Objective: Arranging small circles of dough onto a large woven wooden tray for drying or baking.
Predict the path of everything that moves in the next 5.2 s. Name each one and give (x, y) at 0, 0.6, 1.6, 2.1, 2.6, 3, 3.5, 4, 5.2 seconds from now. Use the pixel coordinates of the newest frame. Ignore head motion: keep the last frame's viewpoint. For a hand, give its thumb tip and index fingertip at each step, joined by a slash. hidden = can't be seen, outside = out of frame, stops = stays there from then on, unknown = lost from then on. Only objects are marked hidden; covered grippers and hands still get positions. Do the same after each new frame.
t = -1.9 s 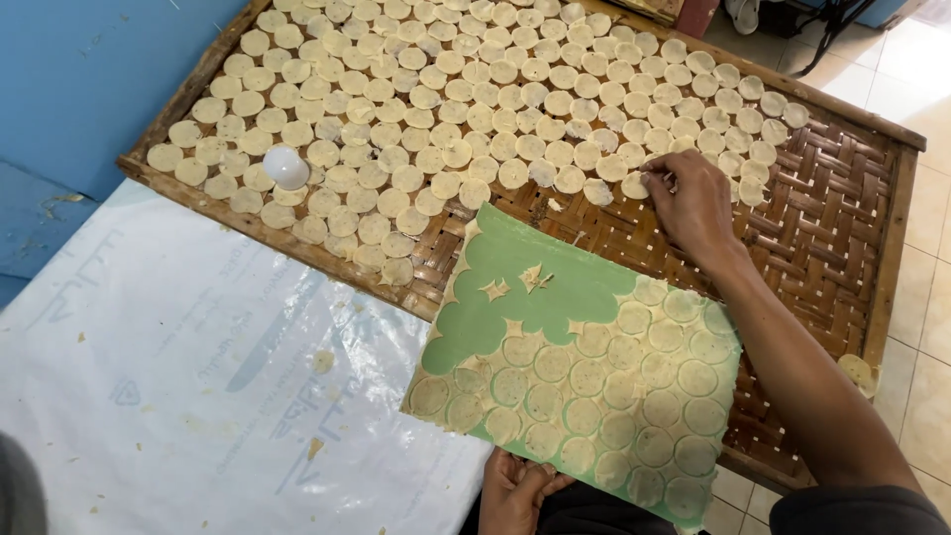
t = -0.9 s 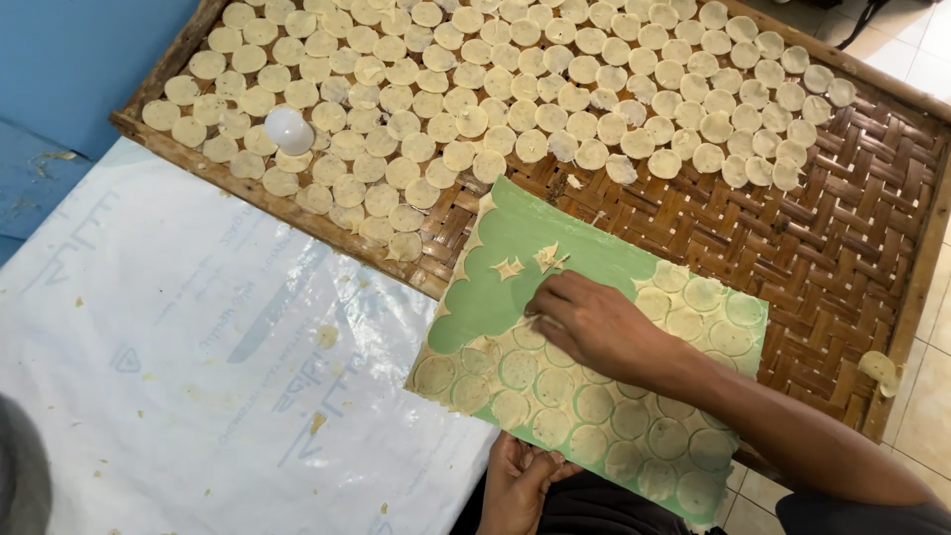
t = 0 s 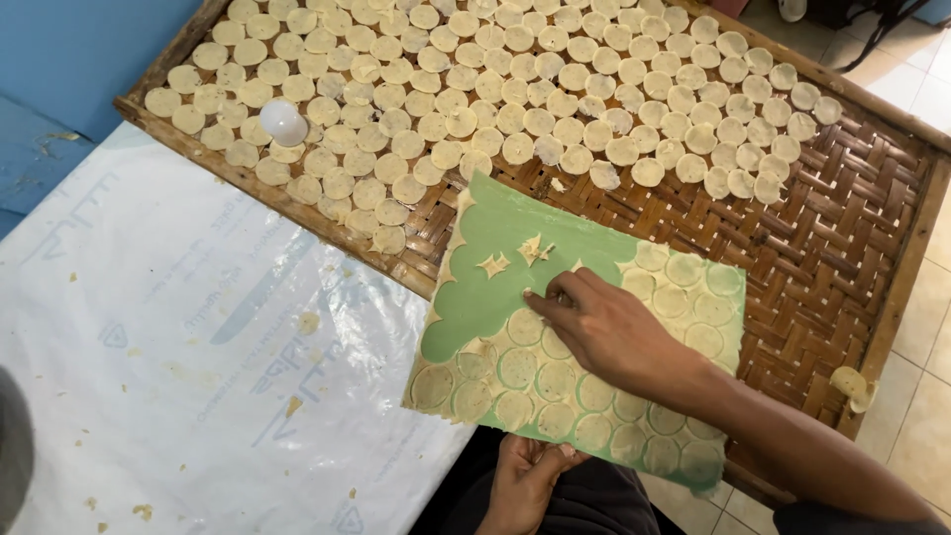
green plastic sheet: (574, 330) (578, 328) (587, 339) (602, 315) (612, 309) (600, 344) (599, 339) (606, 337) (607, 338)
dough circle: (525, 327) (522, 331) (619, 195) (635, 196) stops
dough circle: (432, 386) (432, 386) (432, 386) (432, 386) (456, 394) (571, 328) (674, 192) (689, 183) (689, 183)
star-shaped dough scrap: (530, 294) (605, 273) stops
left hand: (568, 453)/(568, 415) (577, 444)/(569, 408) (582, 457)/(579, 412) (591, 448)/(594, 452) (585, 442)/(588, 450) (586, 462)/(578, 426) (583, 455)/(581, 423) (591, 457)/(587, 418) (593, 458)/(588, 422)
right hand: (551, 321)/(530, 294) (537, 335)/(543, 321) (615, 227)/(623, 198) (461, 389)/(454, 371) (478, 408)/(474, 396) (589, 325)/(590, 318) (689, 193)/(694, 187) (692, 217)/(688, 203) (630, 320)/(636, 303)

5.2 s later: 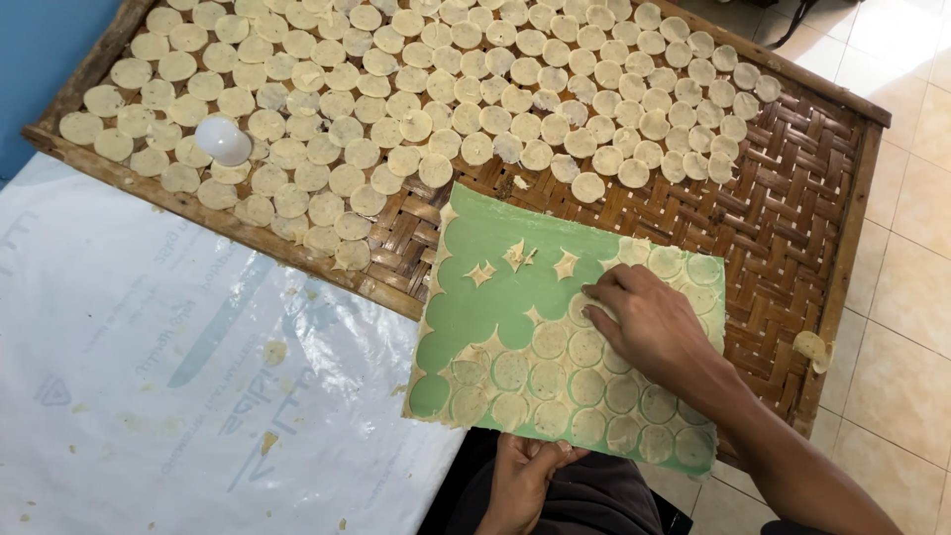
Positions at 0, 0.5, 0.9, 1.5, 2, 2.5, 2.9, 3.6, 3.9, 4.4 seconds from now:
dough circle: (584, 311) (584, 307) (592, 293) (620, 217) (609, 192) (616, 196) stops
dough circle: (614, 278) (614, 278) (614, 278) (614, 278) (614, 278) (614, 278) (622, 281) (634, 249) (650, 199) (660, 188)
right hand: (587, 311)/(592, 294) (592, 312)/(593, 294) (607, 290)/(603, 281) (629, 213)/(628, 208) (620, 206)/(615, 184) (627, 284)/(636, 273) (627, 296)/(631, 273) (646, 239)/(645, 233) (663, 196)/(662, 190) (662, 209)/(664, 195)

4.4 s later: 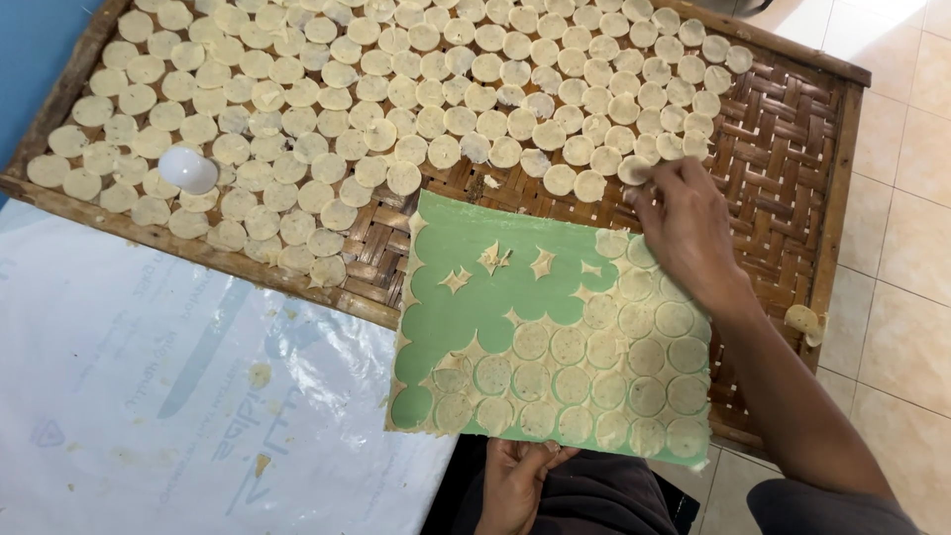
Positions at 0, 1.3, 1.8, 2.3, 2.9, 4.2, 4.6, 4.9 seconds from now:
green plastic sheet: (548, 327) (548, 326) (550, 328) (547, 329) (540, 329) (541, 327) (538, 329) (513, 323)
dough circle: (611, 244) (615, 222) (621, 190) stops
dough circle: (642, 253) (642, 253) (642, 253) (642, 253) (654, 244) (662, 163) stops
left hand: (551, 445)/(546, 408) (551, 443)/(546, 410) (550, 445)/(546, 415) (548, 446)/(540, 408) (540, 441)/(527, 404) (542, 439)/(528, 400) (541, 442)/(524, 402) (524, 440)/(508, 401)
right hand: (636, 193)/(638, 178) (632, 220)/(632, 217) (631, 183)/(639, 175) (669, 227)/(668, 209) (661, 241)/(669, 235) (670, 169)/(677, 156) (684, 171)/(684, 150) (681, 172)/(687, 148)

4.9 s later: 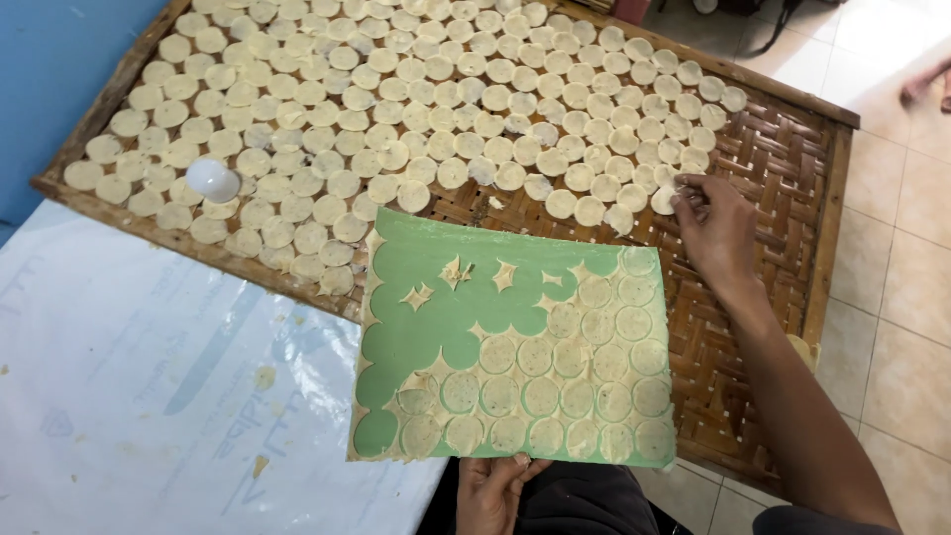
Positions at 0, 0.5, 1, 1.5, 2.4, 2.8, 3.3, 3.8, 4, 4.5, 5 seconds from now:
green plastic sheet: (513, 343) (498, 344) (511, 339) (469, 326) (469, 326) (471, 325) (496, 321) (539, 333) (551, 337) (557, 337) (540, 339)
dough circle: (664, 199) (662, 185) (679, 184) stops
dough circle: (498, 354) (498, 354) (498, 354) (498, 354) (498, 354) (498, 354) (497, 343) (566, 324) (646, 289) (670, 201) (682, 201)
left hand: (520, 461)/(505, 421) (510, 459)/(499, 415) (521, 451)/(506, 405) (507, 446)/(506, 412) (509, 451)/(511, 419) (513, 452)/(515, 417) (526, 446)/(529, 417) (543, 453)/(548, 416) (548, 448)/(541, 395) (543, 446)/(531, 394) (536, 449)/(527, 402)
right hand: (678, 204)/(684, 181) (668, 202)/(673, 185) (662, 225)/(674, 206) (564, 315)/(557, 294) (475, 334)/(478, 318) (468, 338)/(447, 321) (479, 354)/(477, 337) (575, 338)/(576, 320) (674, 305)/(673, 287) (689, 196)/(686, 193) (703, 230)/(708, 216)

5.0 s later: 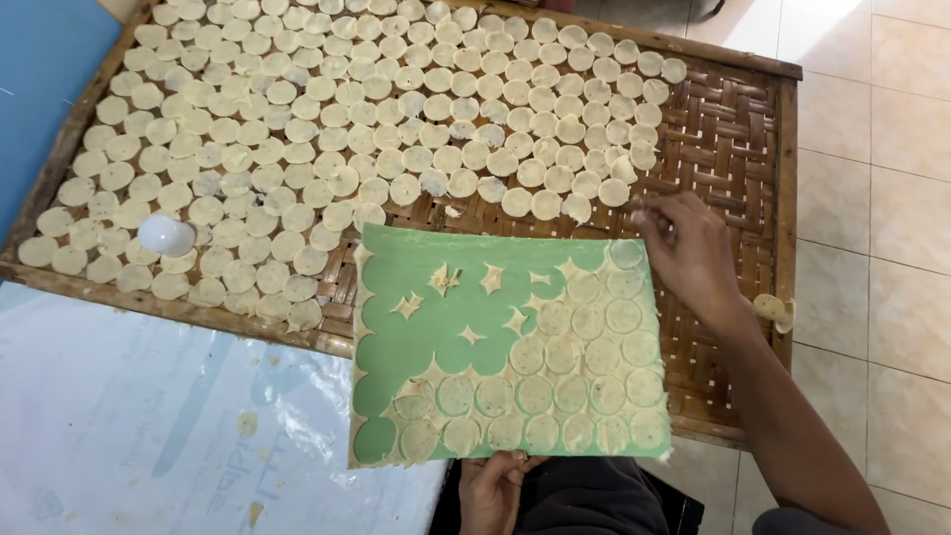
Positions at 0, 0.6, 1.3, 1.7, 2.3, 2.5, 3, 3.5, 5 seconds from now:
dough circle: (626, 254) (626, 254) (628, 262) (604, 226) stops
dough circle: (624, 284) (624, 284) (624, 284) (624, 284) (624, 284) (624, 284) (631, 294) (651, 244) (657, 184)
left hand: (513, 456)/(501, 411) (514, 471)/(504, 430) (522, 470)/(521, 438) (523, 472)/(517, 432) (525, 476)/(516, 433) (526, 478)/(514, 429) (526, 476)/(516, 430) stops
right hand: (640, 219)/(644, 204) (638, 266)/(635, 251) (642, 262)/(642, 250) (612, 218)/(614, 212) (634, 235)/(621, 202) (644, 274)/(638, 258) (638, 300)/(645, 290) (664, 240)/(649, 226) (574, 292)/(578, 282)

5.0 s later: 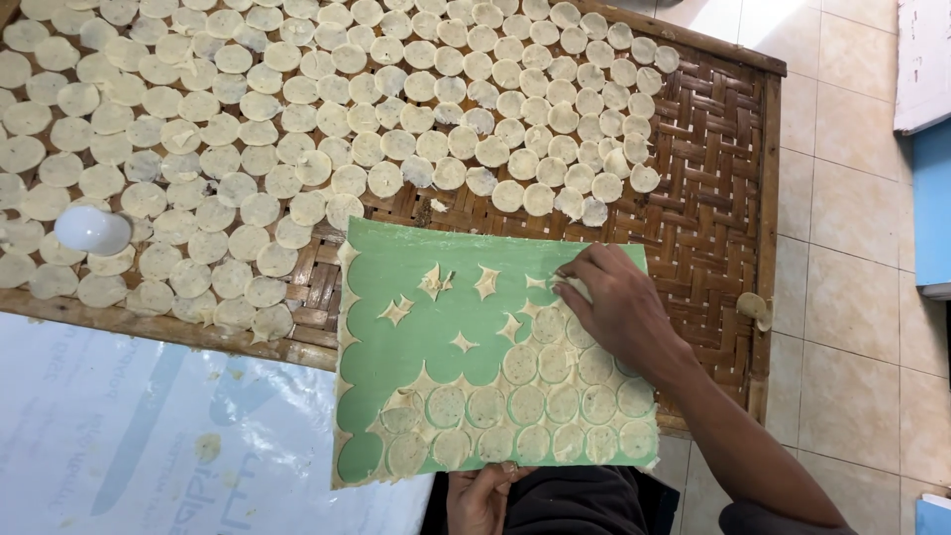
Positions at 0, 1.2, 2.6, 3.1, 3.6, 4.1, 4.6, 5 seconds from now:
dough circle: (575, 291) (599, 281) (642, 201) stops
dough circle: (548, 324) (548, 324) (548, 324) (548, 324) (548, 324) (570, 333) (581, 316) (621, 278)
right hand: (561, 288)/(565, 277) (613, 291)/(617, 278) (590, 319)/(598, 311) (555, 323)/(559, 310) (579, 309)/(581, 296) (571, 332)/(576, 320) (588, 322)/(588, 301) (617, 282)/(621, 266)

